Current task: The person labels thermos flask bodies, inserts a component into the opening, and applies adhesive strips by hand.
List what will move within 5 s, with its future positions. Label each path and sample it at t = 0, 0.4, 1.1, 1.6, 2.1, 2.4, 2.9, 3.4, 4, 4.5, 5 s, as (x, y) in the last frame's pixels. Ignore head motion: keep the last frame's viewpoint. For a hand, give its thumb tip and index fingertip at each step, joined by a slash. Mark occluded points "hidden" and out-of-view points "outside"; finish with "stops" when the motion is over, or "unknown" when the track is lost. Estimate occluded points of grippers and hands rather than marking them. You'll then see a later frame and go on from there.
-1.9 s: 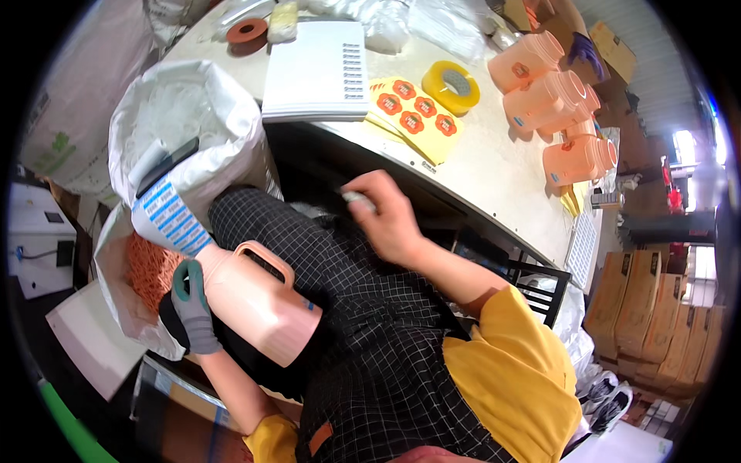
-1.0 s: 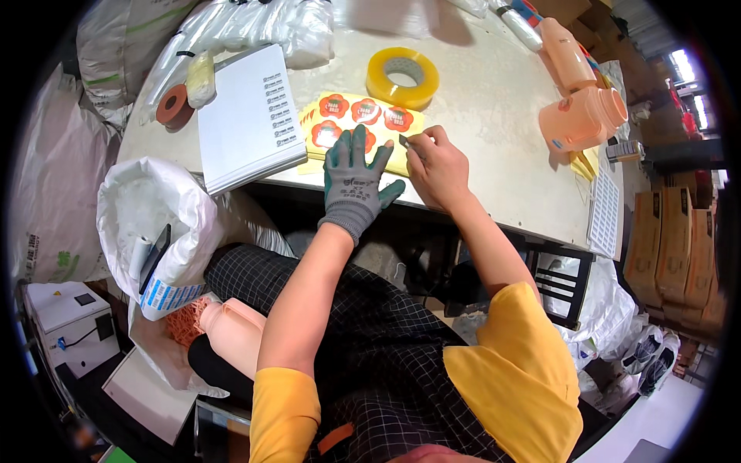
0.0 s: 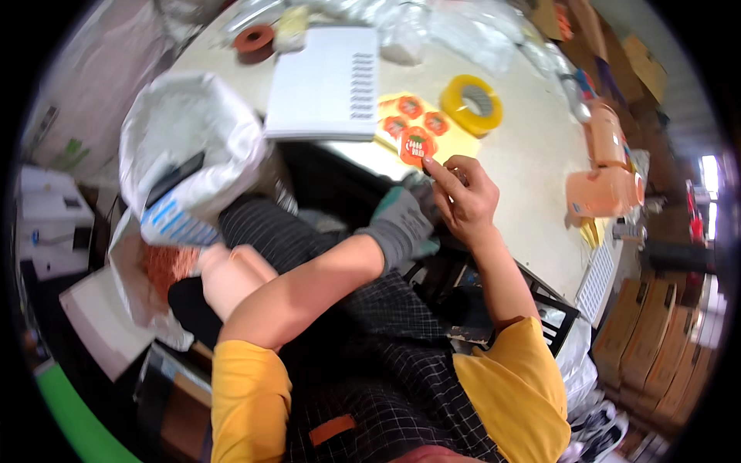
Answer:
peach thermos flask body: (237, 281) (237, 281) (249, 299) (258, 296) (251, 315) (362, 167) (517, 36) stops
peach thermos flask body: (602, 192) (602, 192) (602, 192) (602, 192) (602, 192) (602, 192) (602, 192) (607, 197) (569, 103) stops
small utility knife: (445, 176) (300, 264) (251, 316) (245, 323) (314, 308) (372, 265) (460, 195) (518, 147) stops
orange flower sticker: (417, 146) (276, 264) (240, 314) (254, 305) (230, 329) (374, 122) hidden hidden hidden hidden hidden
left hand: (438, 243)/(442, 199) (320, 338)/(289, 318) (302, 332)/(246, 329) (302, 337)/(264, 317) (283, 368)/(238, 349) (300, 354)/(256, 328) (325, 326)/(303, 303) (324, 321)/(310, 298) (328, 317)/(313, 297) (352, 308)/(330, 283) (191, 356)/(180, 364)
right hand: (437, 179)/(426, 158) (318, 265)/(286, 263) (275, 305)/(246, 314) (276, 312)/(245, 302) (306, 321)/(299, 279) (400, 201)/(389, 196) (502, 80)/(523, 88) (589, 201)/(600, 220) (553, 113)/(563, 123) (395, 211)/(405, 182) (324, 287)/(311, 279)

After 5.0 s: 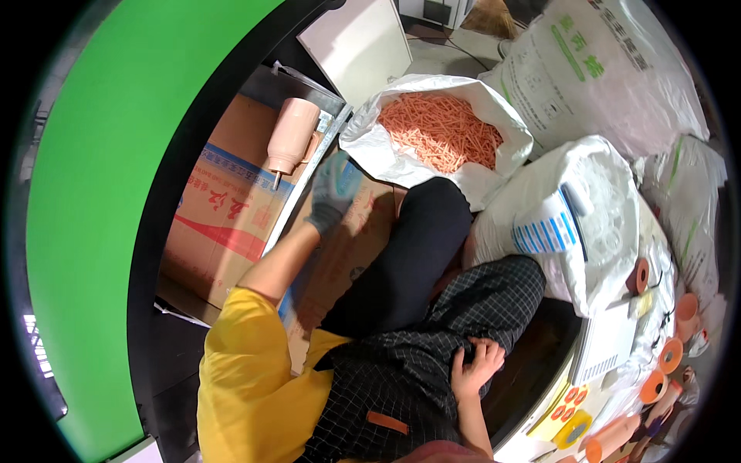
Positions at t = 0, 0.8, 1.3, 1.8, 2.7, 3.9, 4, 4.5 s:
peach thermos flask body: (293, 134) (291, 132) (463, 306) (487, 309) (517, 276) (520, 318) (521, 318) (501, 309)
peach plastic sprue stick: (277, 179) (282, 187) (438, 313) (460, 335) hidden hidden hidden hidden
translucent plastic ring: hidden hidden hidden hidden hidden (492, 282) (493, 281) (482, 295)
left hand: (357, 175)/(344, 155) (286, 131)/(271, 132) (446, 263)/(462, 258) (461, 331)/(477, 312) (478, 296)/(496, 240) (472, 306)/(485, 278) (471, 303)/(485, 277) (479, 284)/(490, 274)
right hand: (461, 351)/(470, 341) (457, 344)/(468, 331) (475, 320)/(421, 308) (455, 311)/(509, 291) (521, 268)/(546, 241) (450, 319)/(471, 303) (449, 316)/(470, 301) (460, 325)/(481, 315)

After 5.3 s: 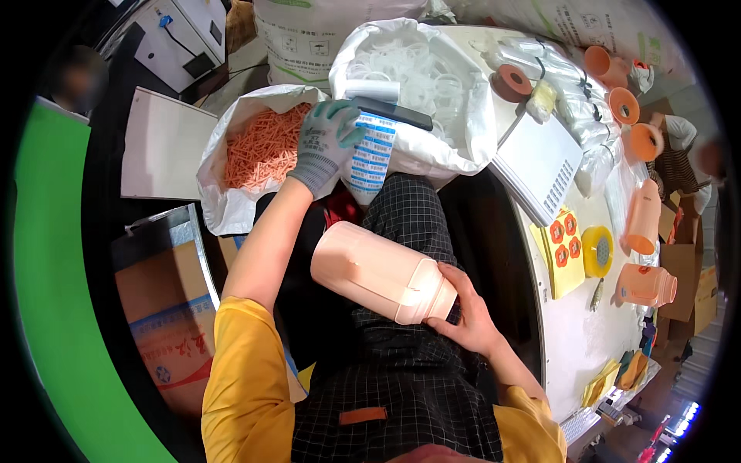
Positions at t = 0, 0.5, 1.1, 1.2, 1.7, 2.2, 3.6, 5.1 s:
peach thermos flask body: (382, 273) (389, 270) (370, 264) (367, 266) (384, 258) (375, 266) (364, 235) (367, 268)
small utility knife: (596, 294) (596, 294) (596, 294) (596, 294) (596, 294) (596, 294) (567, 181) (396, 260)
blue and white barcode label: hidden (332, 137) (316, 250) (312, 255) (318, 229) hidden hidden hidden
clear brand logo label: hidden hidden hidden hidden hidden hidden (557, 170) (369, 255)
left hand: (359, 132)/(352, 116) (342, 155)/(336, 149) (302, 258)/(302, 252) (301, 261)/(301, 256) (324, 279)/(299, 248) (378, 291)/(370, 259) (516, 234)/(532, 199) (370, 291)/(362, 274)
right hand: (427, 324)/(442, 266) (434, 324)/(450, 260) (409, 330)/(435, 273) (407, 330)/(432, 277) (451, 306)/(454, 229) (443, 225)/(456, 203) (563, 181)/(568, 171) (392, 267)/(383, 250)

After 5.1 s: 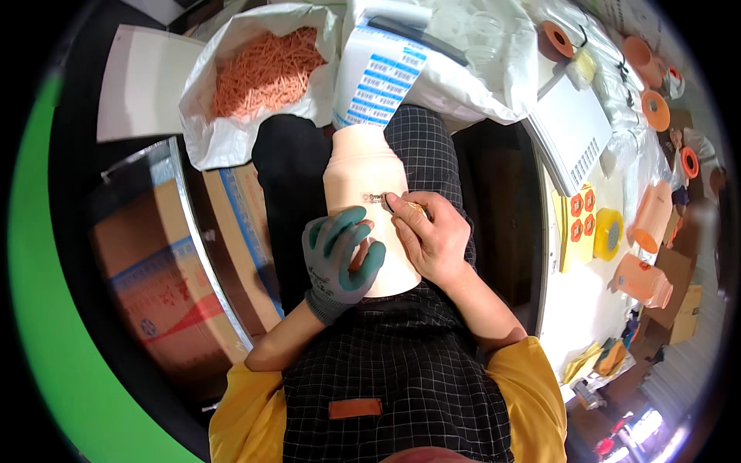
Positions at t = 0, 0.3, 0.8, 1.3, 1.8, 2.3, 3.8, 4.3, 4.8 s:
peach thermos flask body: (369, 212) (371, 212) (376, 211) (379, 210) (348, 215) (373, 220) (379, 201) (372, 209) (369, 203)
small utility knife: (408, 207) (401, 205) (406, 203) (440, 182) (374, 235) (563, 252) (468, 218) (411, 219) (380, 225)
orange flower sticker: (575, 229) (575, 229) (575, 229) (575, 229) (575, 229) (575, 229) (444, 199) (378, 208) (369, 207)
left hand: (372, 240)/(366, 221) (377, 244)/(362, 220) (391, 256)/(372, 228) (395, 252)/(380, 214) (320, 149)/(314, 125) (405, 140)/(413, 104) (420, 306)/(419, 268) (397, 278)/(365, 234) (394, 279)/(372, 229)
right hand: (400, 214)/(393, 195) (397, 214)/(385, 195) (402, 210)/(390, 193) (444, 198)/(443, 171) (370, 243)/(372, 210) (558, 253)/(564, 250) (456, 228)/(457, 209) (404, 230)/(390, 214) (403, 232)/(395, 204)

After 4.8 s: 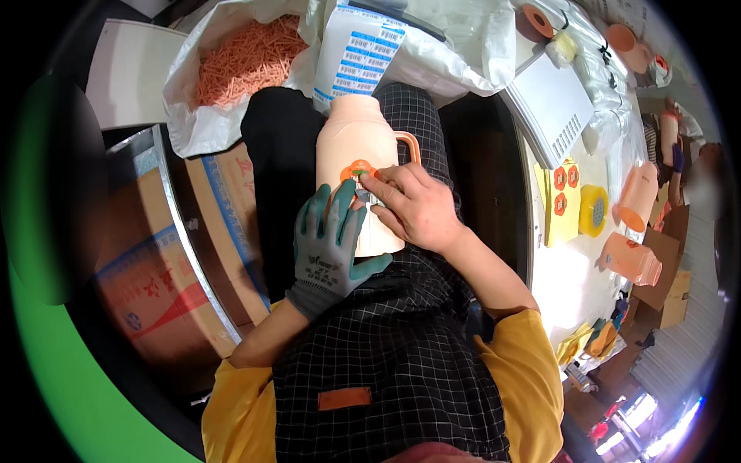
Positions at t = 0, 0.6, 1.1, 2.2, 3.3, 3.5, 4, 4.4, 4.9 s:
peach thermos flask body: (359, 171) (550, 223) (618, 271) (628, 261) stops
peach thermos flask body: hidden hidden hidden hidden hidden hidden (127, 194) (136, 175) (137, 204)
small utility knife: (369, 197) (554, 263) hidden (578, 274) stops
orange flower sticker: (359, 177) (480, 184) hidden hidden hidden hidden hidden hidden hidden
left hand: (384, 253)/(362, 200) (440, 257)/(450, 207) (417, 267)/(438, 235) (399, 205)/(406, 202) (402, 168)/(407, 168) (308, 169)/(296, 154) (166, 193)/(136, 204) (154, 176)/(137, 191) (133, 208)/(132, 222)
right hand: (393, 203)/(384, 174) (536, 249)/(542, 249) (594, 265)/(600, 279) (418, 186)/(421, 182) (439, 180)/(443, 180) (442, 181)/(446, 181) (446, 183)/(450, 183) (449, 190)/(452, 188) (423, 179)/(426, 170)

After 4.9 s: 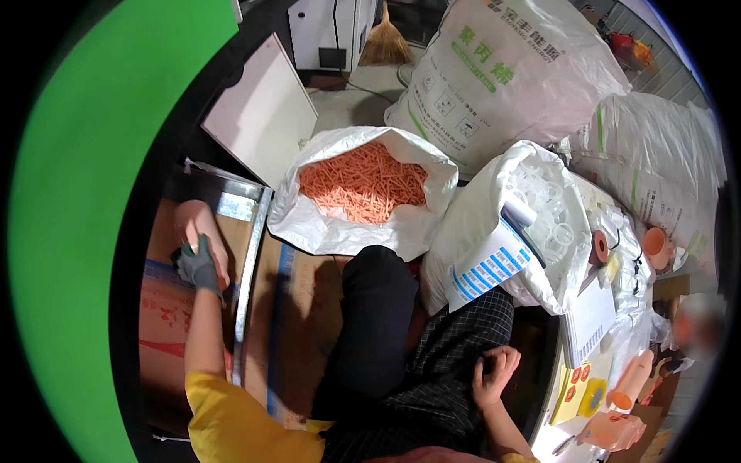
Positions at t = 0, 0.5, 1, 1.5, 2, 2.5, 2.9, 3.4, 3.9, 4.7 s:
peach thermos flask body: (201, 237) (420, 346) (459, 365) (445, 350) (446, 300) (458, 360) (463, 347) (461, 341) (460, 348) (453, 356)
peach plastic sprue stick: hidden (398, 409) (453, 401) (443, 387) hidden hidden hidden hidden hidden hidden
translucent plastic ring: hidden hidden hidden hidden hidden (549, 234) (469, 335) (459, 339) (458, 352) hidden
left hand: (197, 239)/(187, 248) (393, 378)/(401, 340) (452, 413)/(462, 379) (442, 386)/(445, 365) (444, 337)/(438, 295) (459, 390)/(468, 351) (456, 373)/(459, 352) (458, 360)/(455, 342) (448, 341)/(455, 328) (502, 249)/(507, 230)
right hand: (477, 358)/(484, 353) (455, 355)/(401, 354) (431, 388)/(480, 355) (422, 370)/(461, 336) (464, 306)/(489, 272) (542, 233)/(544, 231) (465, 374)/(479, 356) (443, 377)/(464, 365) (444, 379)/(467, 366) (458, 414)/(498, 371)

